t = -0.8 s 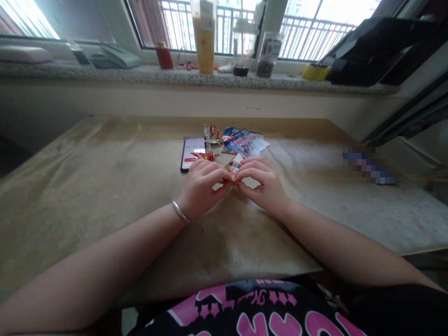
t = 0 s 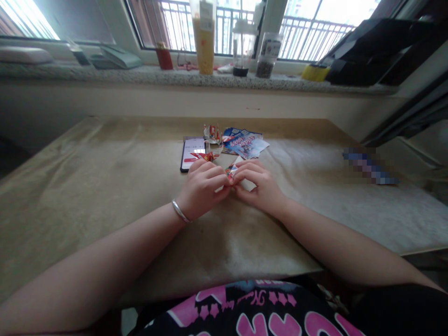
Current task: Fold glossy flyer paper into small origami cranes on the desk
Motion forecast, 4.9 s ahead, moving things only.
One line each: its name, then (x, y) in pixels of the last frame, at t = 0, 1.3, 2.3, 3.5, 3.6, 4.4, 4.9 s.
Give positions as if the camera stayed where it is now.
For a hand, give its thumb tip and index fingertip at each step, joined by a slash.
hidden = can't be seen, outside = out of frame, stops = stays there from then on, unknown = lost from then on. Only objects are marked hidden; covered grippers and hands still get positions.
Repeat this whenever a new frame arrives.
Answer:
left hand: (230, 184)/(228, 188) (230, 183)/(226, 187) (229, 182)/(222, 185) (222, 176)/(224, 174) (220, 174)/(223, 174) (219, 176)/(224, 165) (228, 199)/(231, 188)
right hand: (237, 185)/(232, 187) (238, 183)/(236, 185) (240, 182)/(239, 185) (240, 180)/(239, 178) (240, 181)/(240, 179) (245, 172)/(244, 166) (247, 176)/(246, 176)

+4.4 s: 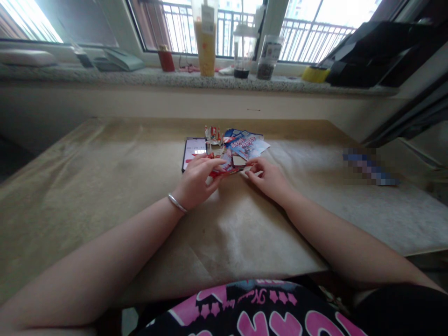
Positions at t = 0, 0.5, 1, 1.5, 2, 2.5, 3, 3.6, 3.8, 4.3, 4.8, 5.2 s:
partly folded colorful flyer paper: (229, 169) (229, 174) (229, 174) (228, 175) (230, 175) (231, 176) (233, 176) (232, 176) (232, 176) (233, 186) stops
left hand: (221, 176)/(226, 166) (229, 199)/(233, 188) (231, 195)/(234, 190) (232, 198)/(237, 191) (231, 199)/(240, 190) (231, 198)/(240, 193) (232, 198)/(241, 194) (231, 196)/(238, 195) (231, 196)/(239, 195) (236, 203)/(239, 179) (234, 209)/(238, 167) (235, 204)/(237, 163)
right hand: (247, 173)/(245, 167) (248, 177)/(247, 176) (243, 180)/(241, 179) (241, 175)/(240, 176) (243, 173)/(245, 161) (244, 171)/(244, 164) (247, 170)/(246, 162) (241, 178)/(240, 157) (241, 178)/(243, 155) (240, 182)/(238, 155) (239, 186)/(237, 158) (239, 179)/(246, 163)

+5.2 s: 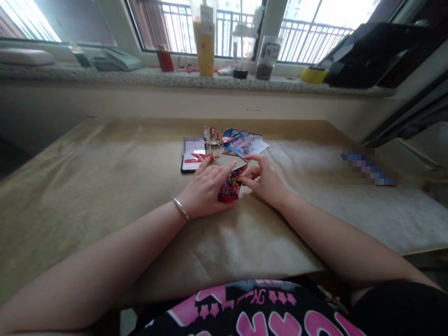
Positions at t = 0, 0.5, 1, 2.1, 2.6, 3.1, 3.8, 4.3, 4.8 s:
partly folded colorful flyer paper: (231, 185) (228, 179) (225, 177) (229, 179) (235, 177) stops
left hand: (234, 204)/(236, 164) (234, 198)/(227, 156) (233, 196)/(227, 155) (231, 193)/(230, 159) (233, 200)/(239, 187) (236, 201)/(239, 189) (234, 199)/(236, 180) (233, 200)/(238, 186) (235, 199)/(240, 188)
right hand: (238, 179)/(245, 164) (241, 182)/(236, 181) (237, 182)/(236, 183) (243, 176)/(241, 176) (242, 169)/(249, 163) (240, 172)/(245, 157) (245, 173)/(237, 170) (242, 176)/(239, 171) (241, 173)/(245, 167)

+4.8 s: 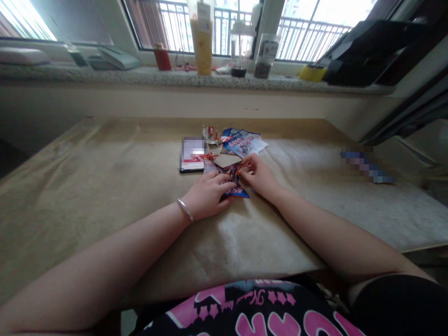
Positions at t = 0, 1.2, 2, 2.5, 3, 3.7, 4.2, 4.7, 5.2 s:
partly folded colorful flyer paper: (233, 178) (232, 184) (224, 175) (224, 175) (229, 173) stops
left hand: (233, 199)/(238, 188) (234, 199)/(233, 170) (230, 184)/(224, 152) (230, 181)/(228, 172) (230, 176)/(228, 172) (227, 176)/(227, 173) (226, 175)/(227, 176) (224, 177)/(225, 179) (228, 181)/(228, 182)
right hand: (239, 172)/(243, 166) (237, 178)/(242, 169) (240, 171)/(241, 168) (233, 177)/(231, 174) (235, 176)/(231, 172) (236, 177)/(236, 175) (237, 177)/(236, 178) (238, 179)/(237, 182) (236, 182)/(233, 184)

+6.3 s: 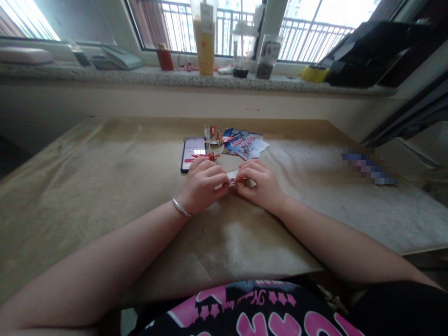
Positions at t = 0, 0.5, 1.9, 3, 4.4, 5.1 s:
left hand: (228, 181)/(226, 186) (227, 181)/(225, 185) (219, 179)/(217, 182) (219, 170)/(218, 174) (222, 179)/(221, 161) (220, 177)/(220, 171)
right hand: (238, 182)/(237, 185) (240, 181)/(238, 183) (241, 181)/(240, 179) (243, 182)/(243, 176) (240, 182)/(239, 178) (243, 178)/(240, 173)

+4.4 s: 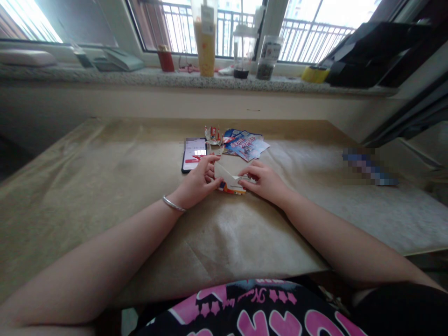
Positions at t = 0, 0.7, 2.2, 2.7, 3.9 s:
left hand: (223, 180)/(221, 161) (220, 177)/(220, 171) (216, 179)/(227, 174) (219, 176)/(210, 142) (227, 179)/(227, 168)
right hand: (241, 182)/(239, 178) (243, 178)/(240, 174) (242, 178)/(243, 156) (238, 178)/(238, 173) (235, 175)/(235, 172)

